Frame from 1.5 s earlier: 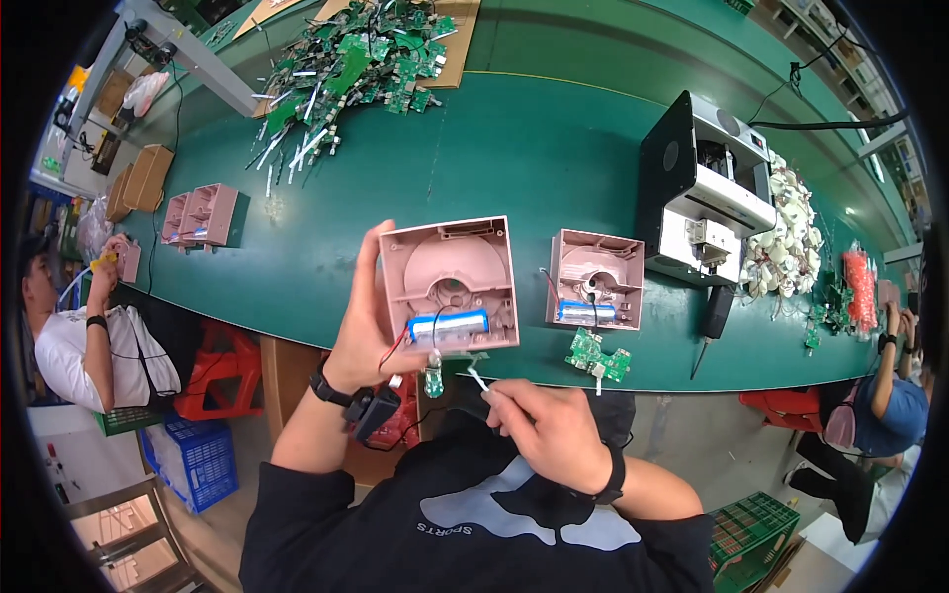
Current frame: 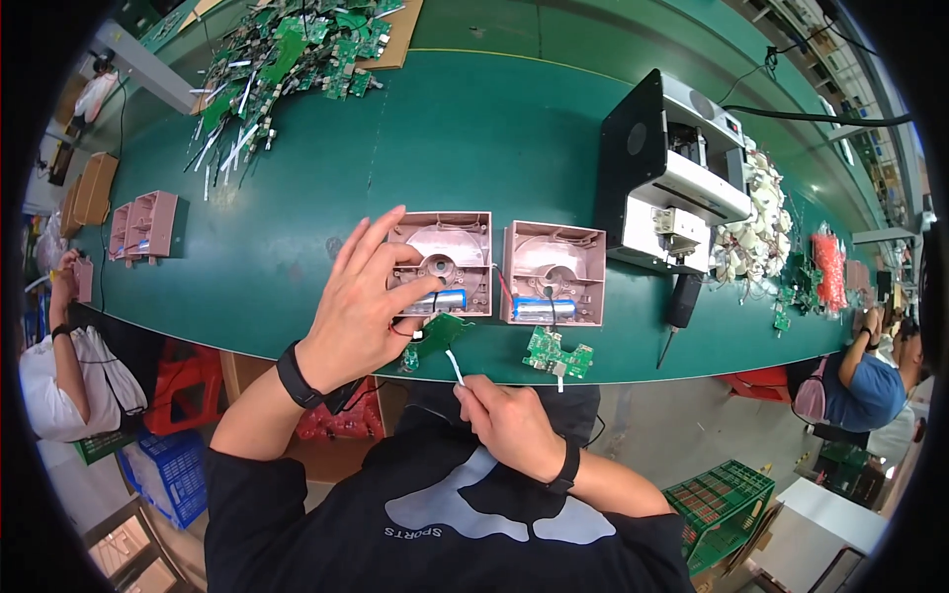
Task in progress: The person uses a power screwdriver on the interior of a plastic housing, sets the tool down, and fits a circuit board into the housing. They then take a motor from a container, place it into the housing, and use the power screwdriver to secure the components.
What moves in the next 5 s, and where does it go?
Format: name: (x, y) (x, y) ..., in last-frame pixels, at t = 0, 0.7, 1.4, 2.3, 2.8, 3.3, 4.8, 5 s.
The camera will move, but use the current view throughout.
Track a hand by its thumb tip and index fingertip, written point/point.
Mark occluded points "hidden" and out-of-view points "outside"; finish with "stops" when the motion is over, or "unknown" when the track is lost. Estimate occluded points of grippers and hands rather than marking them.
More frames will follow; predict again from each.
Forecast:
small white geared motor: hidden hidden hidden (861, 189) hidden (669, 351) (549, 286) (552, 285)
small white geared motor: hidden hidden hidden (842, 194) (900, 178) (600, 379) (497, 423) (496, 417)
left hand: (408, 314)/(433, 286) (398, 319)/(426, 289) (443, 477)/(465, 417) unknown
right hand: (461, 394)/(466, 395) (628, 384)/(620, 383) (755, 208)/(749, 181) (851, 190)/(862, 173) unknown

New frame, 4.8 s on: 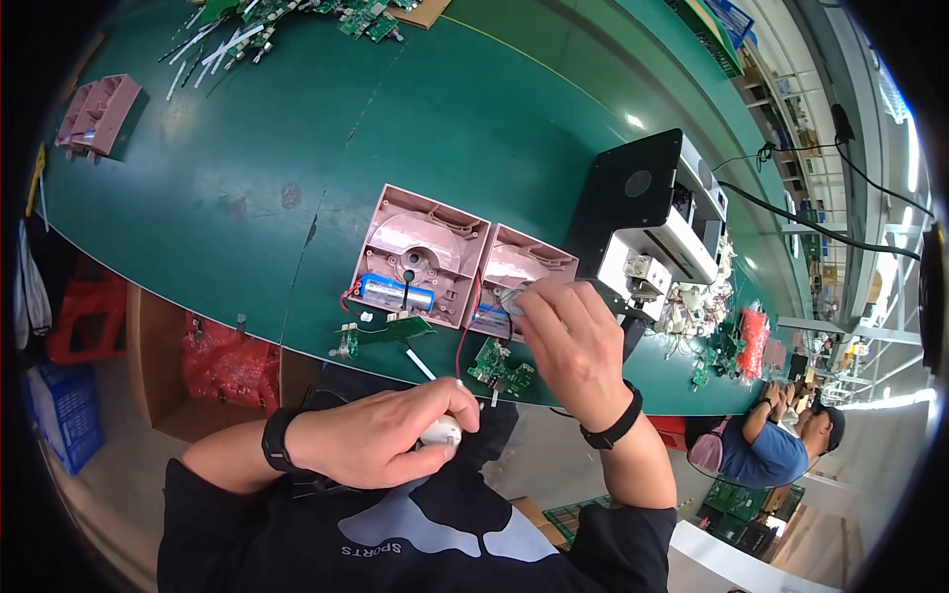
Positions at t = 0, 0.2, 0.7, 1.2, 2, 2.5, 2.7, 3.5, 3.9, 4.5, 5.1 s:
small white geared motor: (439, 433) (441, 428) (448, 408) (449, 427) (429, 438) (459, 300) (426, 284) (421, 269) stops
black power screwdriver: (632, 335) (632, 335) (632, 335) (632, 335) (632, 335) (632, 335) (632, 335) (632, 335) (632, 335) (624, 326) (792, 361)
left hand: (459, 466)/(468, 432) (455, 451)/(473, 423) (453, 436)/(479, 393) (446, 448)/(473, 396) (415, 464)/(422, 398) (390, 388)/(379, 337) (384, 367)/(391, 326) (373, 354)/(396, 326) (378, 269)/(387, 186) (399, 271)/(430, 199) (404, 263)/(436, 194)
right hand: (531, 322)/(526, 299) (541, 331)/(527, 304) (549, 337)/(529, 300) (548, 324)/(524, 294) (437, 471)/(448, 421) (453, 347)/(475, 297) (438, 307)/(446, 269) (444, 300)/(432, 278) (654, 324)/(671, 307) (636, 307)/(650, 296) (801, 328)/(796, 313)

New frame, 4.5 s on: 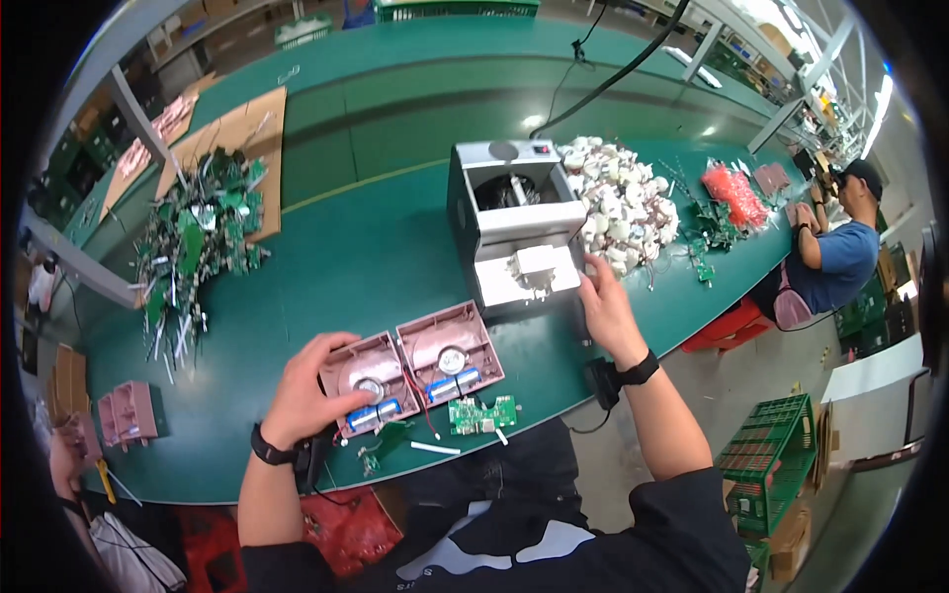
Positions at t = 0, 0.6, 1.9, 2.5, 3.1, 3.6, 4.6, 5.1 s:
black power screwdriver: (584, 296) (675, 212) (510, 296) (594, 278) (602, 250) (453, 338) (645, 245) (553, 305)
right hand: (575, 276)/(585, 255) (655, 176)/(647, 166) (481, 296)/(489, 251) (653, 237)/(603, 206) (646, 185)/(599, 181) (435, 357)/(466, 267) (698, 194)/(658, 176) (665, 250)/(585, 210)

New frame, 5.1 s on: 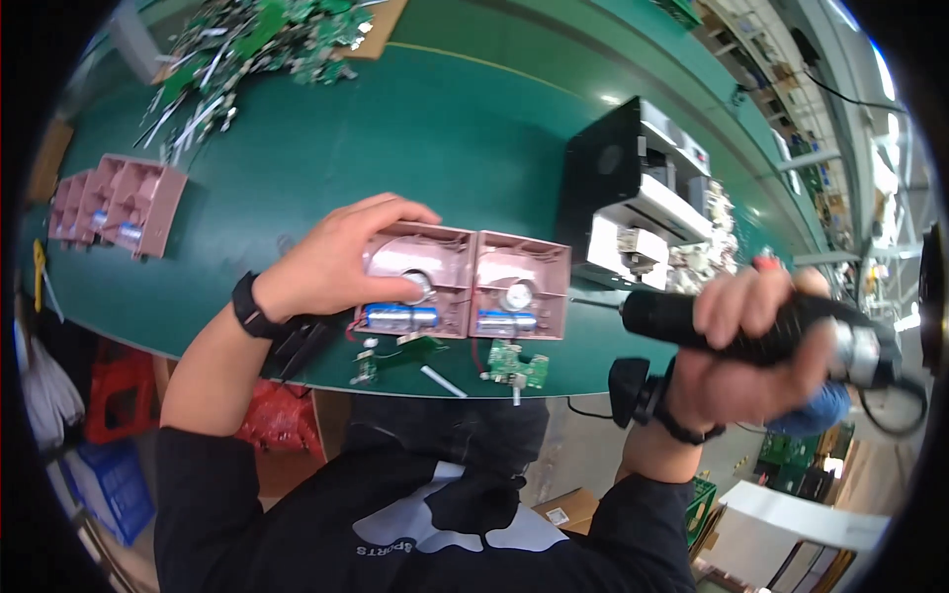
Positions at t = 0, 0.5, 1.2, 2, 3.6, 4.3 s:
black power screwdriver: (756, 329) (596, 315) (555, 317) (777, 315) (414, 270) (722, 311)
left hand: (411, 291)/(427, 225) (417, 293)/(437, 224) (419, 295)/(440, 226) (417, 260)/(426, 224) (426, 228)/(439, 225) (412, 221)/(413, 209)
right hand: (837, 341)/(799, 270) (605, 365)/(581, 196) (463, 375)/(530, 227) (831, 311)/(802, 264) (400, 275)/(414, 183) (762, 278)/(733, 279)

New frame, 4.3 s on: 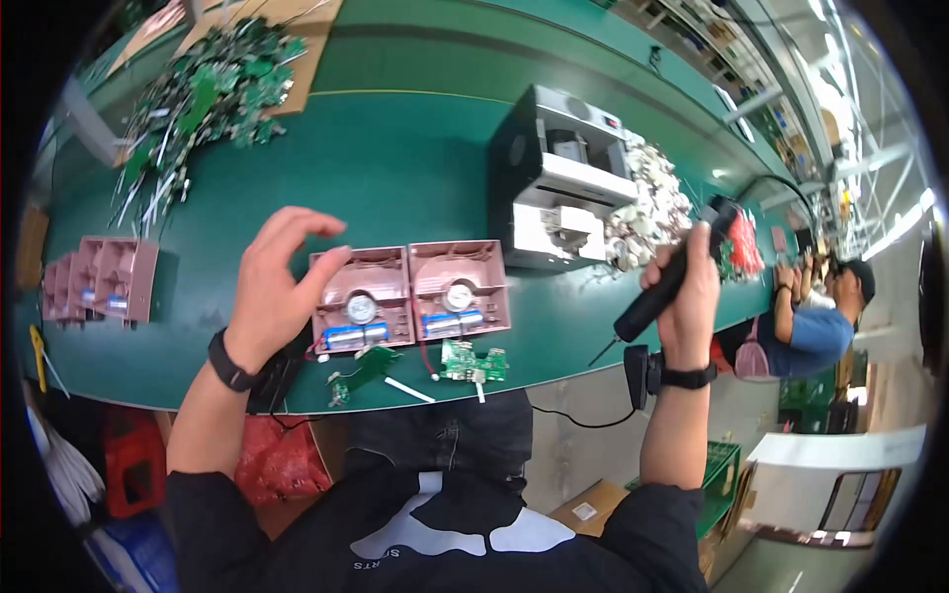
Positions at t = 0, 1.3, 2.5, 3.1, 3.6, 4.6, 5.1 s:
pink plastic housing with battery: (362, 299) (360, 274) (394, 28) (638, 83) stops
pink plastic housing with battery: (458, 289) (463, 282) (456, 38) (673, 104) stops
green circuit board with antenna wire: (365, 371) hidden (380, 86) (444, 53) stops
green circuit board with antenna wire: (473, 360) (455, 356) (440, 77) (518, 73) stops
small white geared motor: (458, 296) (447, 287) (446, 43) (508, 41) stops
black power screwdriver: (675, 270) (592, 288) stops
pink plastic housing with battery: (125, 279) (125, 279) (125, 279) (125, 279) (133, 271) (379, 320) (472, 326)
pink plastic housing with battery: (89, 274) (89, 274) (89, 274) (89, 274) (93, 270) (277, 299) (371, 323)
left hand: (351, 246)/(353, 235) (394, 290)/(372, 306) (415, 40)/(399, 38) (472, 95)/(447, 85) (106, 279)/(95, 272) (321, 335)/(309, 322) (423, 362)/(411, 340)
right hand: (710, 228)/(682, 236) (614, 204)/(623, 181) (623, 339)/(628, 335) (631, 323)/(637, 322) (555, 361)/(564, 347) (459, 393)/(469, 337) (530, 372)/(542, 328)

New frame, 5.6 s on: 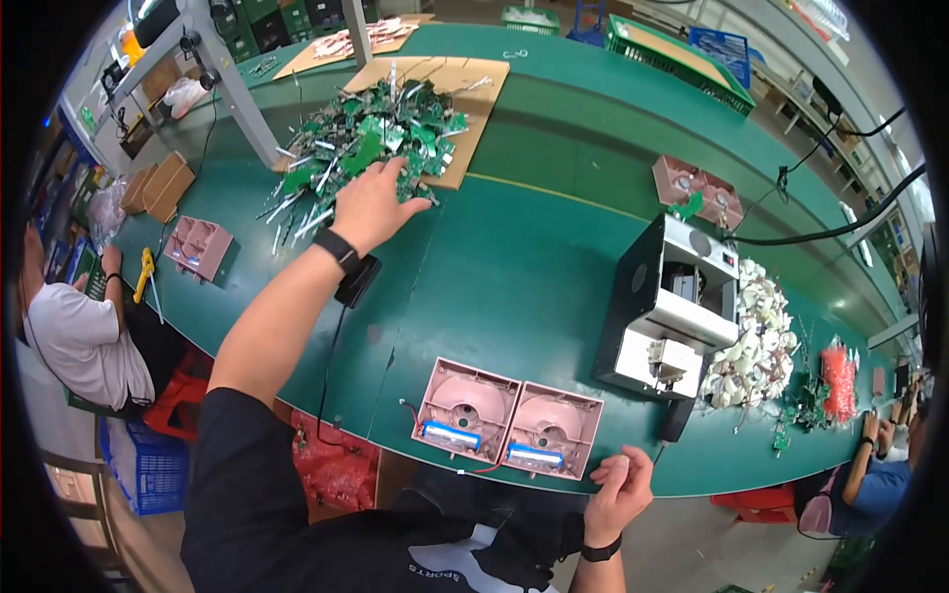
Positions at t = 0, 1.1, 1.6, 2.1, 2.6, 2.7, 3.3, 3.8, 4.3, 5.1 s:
pink plastic housing with battery: (552, 431) (552, 431) (552, 431) (552, 431) (552, 431) (552, 431) (560, 433) (565, 422) (580, 424) (566, 442)
green circuit board with antenna wire: hidden (387, 222) (474, 271) (477, 269) (603, 366) (651, 458) (584, 592) outside outside (560, 525)
green circuit board with antenna wire: hidden (389, 215) (458, 253) (445, 243) (482, 301) (475, 297) (465, 271) stops
left hand: (423, 204)/(404, 167) (381, 233)/(390, 200) (476, 256)/(484, 237) (464, 246)/(485, 236) (473, 281)/(478, 242) (458, 292)/(463, 232) (513, 463)/(591, 400) (526, 448)/(599, 380) (524, 456)/(606, 407) (507, 481)/(552, 470)
right hand: (623, 458)/(623, 447) (610, 455)/(612, 451) (619, 458)/(620, 453) (597, 411)/(609, 394) (648, 344)/(634, 338) (687, 415)/(670, 408) (612, 568)/(608, 564) (611, 589)/(603, 583) (616, 576)/(610, 568) (605, 506)/(609, 492)

